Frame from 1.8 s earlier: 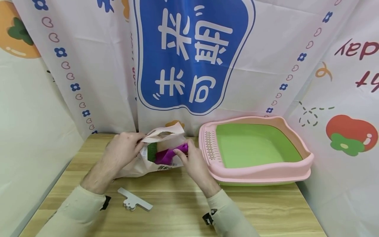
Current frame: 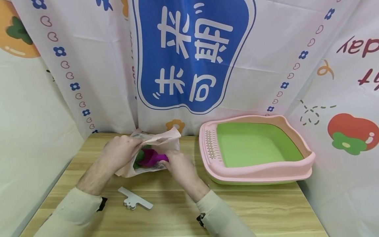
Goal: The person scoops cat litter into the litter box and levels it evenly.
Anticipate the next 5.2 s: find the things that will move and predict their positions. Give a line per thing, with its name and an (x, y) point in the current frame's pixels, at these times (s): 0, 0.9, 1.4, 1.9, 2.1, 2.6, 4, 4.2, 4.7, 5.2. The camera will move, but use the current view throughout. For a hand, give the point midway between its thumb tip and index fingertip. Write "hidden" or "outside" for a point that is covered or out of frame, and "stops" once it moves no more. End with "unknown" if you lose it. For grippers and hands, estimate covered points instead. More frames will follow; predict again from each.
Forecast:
purple plastic scoop: (154, 158) (148, 159) (152, 158) (156, 153) (158, 154) (161, 154) (170, 153) (173, 154) (176, 155) (177, 155)
left hand: (138, 146) (138, 142) (131, 140) (130, 139) (130, 139) (129, 138) stops
right hand: (158, 160) (152, 161) (154, 159) (159, 156) (161, 156) (167, 156) (180, 155) (183, 155) (187, 157) (191, 157)

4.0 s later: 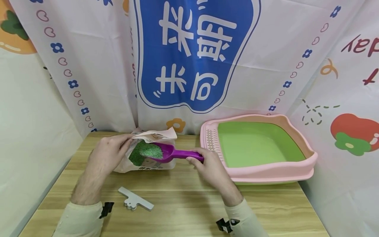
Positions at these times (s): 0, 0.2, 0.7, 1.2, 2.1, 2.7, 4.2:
purple plastic scoop: (172, 153) (174, 154) (177, 156) (179, 155) (198, 143) (212, 135) (243, 131)
right hand: (182, 155) (185, 155) (189, 157) (193, 157) (211, 147) (225, 141) (252, 136)

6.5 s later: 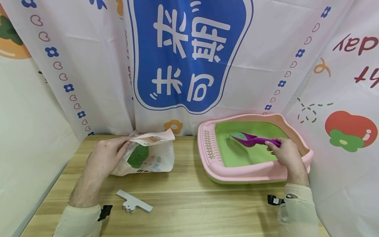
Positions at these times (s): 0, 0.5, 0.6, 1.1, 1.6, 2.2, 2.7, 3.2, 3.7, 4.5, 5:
purple plastic scoop: (255, 140) (256, 142) (256, 142) (256, 143) (257, 145) (259, 146) (259, 148) (258, 148) (258, 148) (251, 142) (243, 139)
right hand: (262, 143) (263, 144) (263, 144) (263, 145) (264, 146) (266, 149) (265, 150) (265, 150) (266, 150) (259, 145) (253, 143)

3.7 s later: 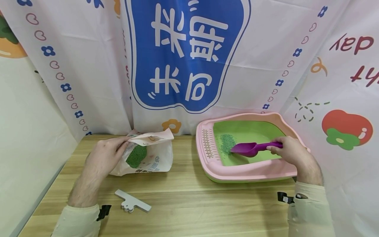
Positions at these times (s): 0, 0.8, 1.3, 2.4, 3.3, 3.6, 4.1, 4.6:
purple plastic scoop: (256, 147) (249, 141) (241, 139) (216, 143) (197, 148) (191, 150) (179, 152) (171, 153)
right hand: (264, 149) (257, 144) (251, 142) (226, 144) (209, 149) (202, 152) (189, 153) (179, 155)

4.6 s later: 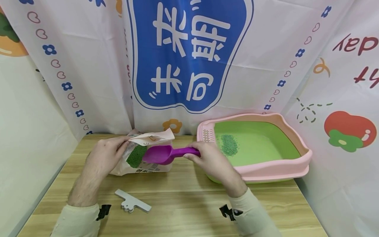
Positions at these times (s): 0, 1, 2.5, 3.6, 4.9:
purple plastic scoop: (172, 153) (162, 158) (157, 157) (157, 157) (153, 156)
left hand: (125, 140) (125, 140) (127, 140) (140, 142) (135, 140)
right hand: (180, 155) (166, 161) (152, 150) (154, 154) (152, 156)

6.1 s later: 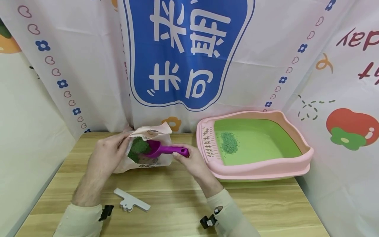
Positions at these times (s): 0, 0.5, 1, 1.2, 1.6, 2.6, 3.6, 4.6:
purple plastic scoop: (161, 149) (166, 148) (171, 147) (173, 147) (177, 146) (196, 142) (220, 132) (237, 127)
right hand: (167, 150) (174, 148) (180, 147) (183, 146) (188, 146) (208, 141) (233, 134) (248, 130)

